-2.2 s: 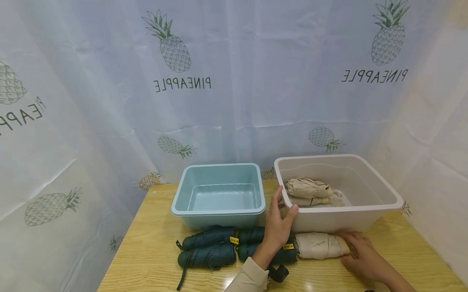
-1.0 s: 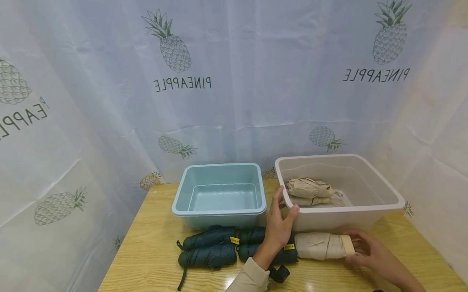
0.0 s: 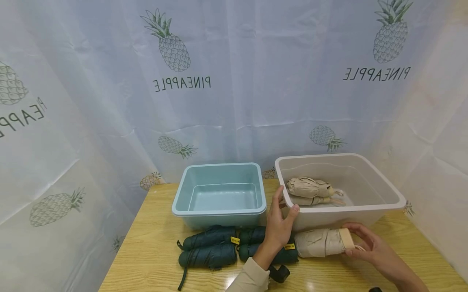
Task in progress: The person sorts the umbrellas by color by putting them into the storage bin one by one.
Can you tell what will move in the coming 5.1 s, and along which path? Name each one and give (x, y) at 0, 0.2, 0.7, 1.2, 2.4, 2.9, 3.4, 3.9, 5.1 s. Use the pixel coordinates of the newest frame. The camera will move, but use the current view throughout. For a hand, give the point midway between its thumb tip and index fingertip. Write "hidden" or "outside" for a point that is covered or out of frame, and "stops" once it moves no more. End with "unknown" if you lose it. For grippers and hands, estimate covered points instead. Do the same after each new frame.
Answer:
beige folded umbrella: (324, 243) (323, 242) (323, 242) (329, 239) (343, 233) (349, 228) (353, 222) (356, 211) (338, 175)
right hand: (348, 241) (347, 240) (347, 240) (355, 238) (373, 230) (379, 225) (384, 218) (388, 206) (367, 171)

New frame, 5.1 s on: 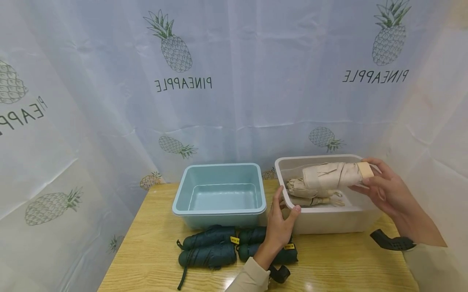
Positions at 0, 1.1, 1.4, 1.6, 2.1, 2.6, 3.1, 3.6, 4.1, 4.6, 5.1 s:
beige folded umbrella: (337, 175) (317, 164) (312, 167) (308, 169) (304, 172) (305, 175) (308, 178) stops
left hand: (291, 198) (291, 198) (291, 198) (291, 198) (291, 198) (291, 198) (290, 198) (290, 198) (290, 198) (286, 210) (224, 202)
right hand: (366, 171) (339, 156) (330, 157) (326, 158) (319, 162) (326, 166) (333, 164) (329, 157) (324, 180) (329, 213) (311, 239)

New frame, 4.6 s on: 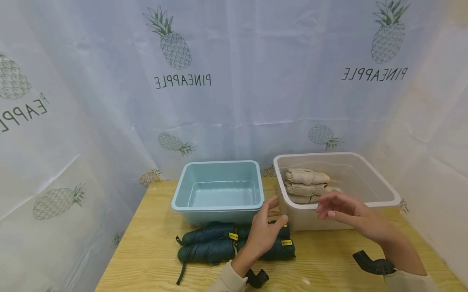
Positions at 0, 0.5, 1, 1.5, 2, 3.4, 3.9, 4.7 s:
left hand: (284, 207) (223, 199) (176, 188) (174, 190) stops
right hand: (327, 210) (308, 236) (291, 244) (286, 250) (285, 255) (281, 246) stops

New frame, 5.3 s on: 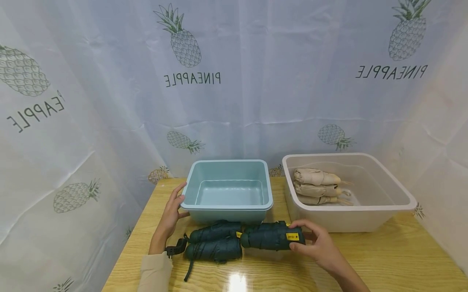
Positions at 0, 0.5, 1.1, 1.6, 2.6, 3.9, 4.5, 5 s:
dark green folded umbrella: (272, 238) (271, 233) (265, 225) (257, 208) (242, 178) (234, 175) (230, 174) (230, 178)
right hand: (291, 239) (292, 234) (287, 222) (279, 206) (261, 177) (245, 170) (238, 168) (236, 171)

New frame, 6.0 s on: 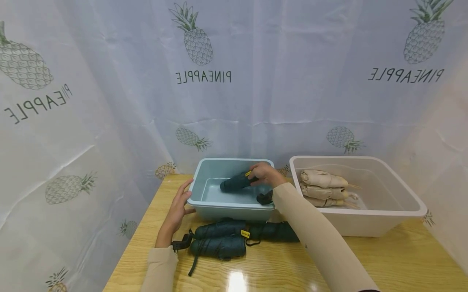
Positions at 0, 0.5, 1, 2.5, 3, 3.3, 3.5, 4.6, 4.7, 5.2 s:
right hand: (249, 175) (248, 177) (241, 166) (290, 235) (286, 239) (286, 242) (284, 240) (282, 230) stops

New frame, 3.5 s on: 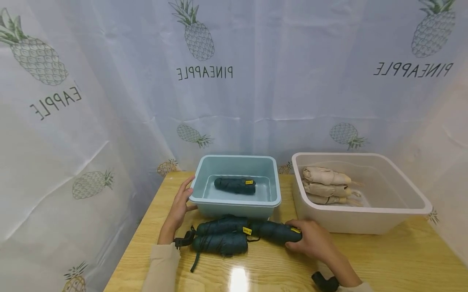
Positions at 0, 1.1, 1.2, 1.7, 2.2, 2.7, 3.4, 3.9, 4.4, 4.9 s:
dark green folded umbrella: (276, 232) (277, 227) (277, 226) (272, 226) (264, 217) (258, 199) (245, 178) (239, 169) (237, 166) (232, 172)
right hand: (286, 238) (284, 228) (285, 227) (286, 227) (281, 218) (275, 199) (261, 177) (252, 168) (247, 164) (242, 167)

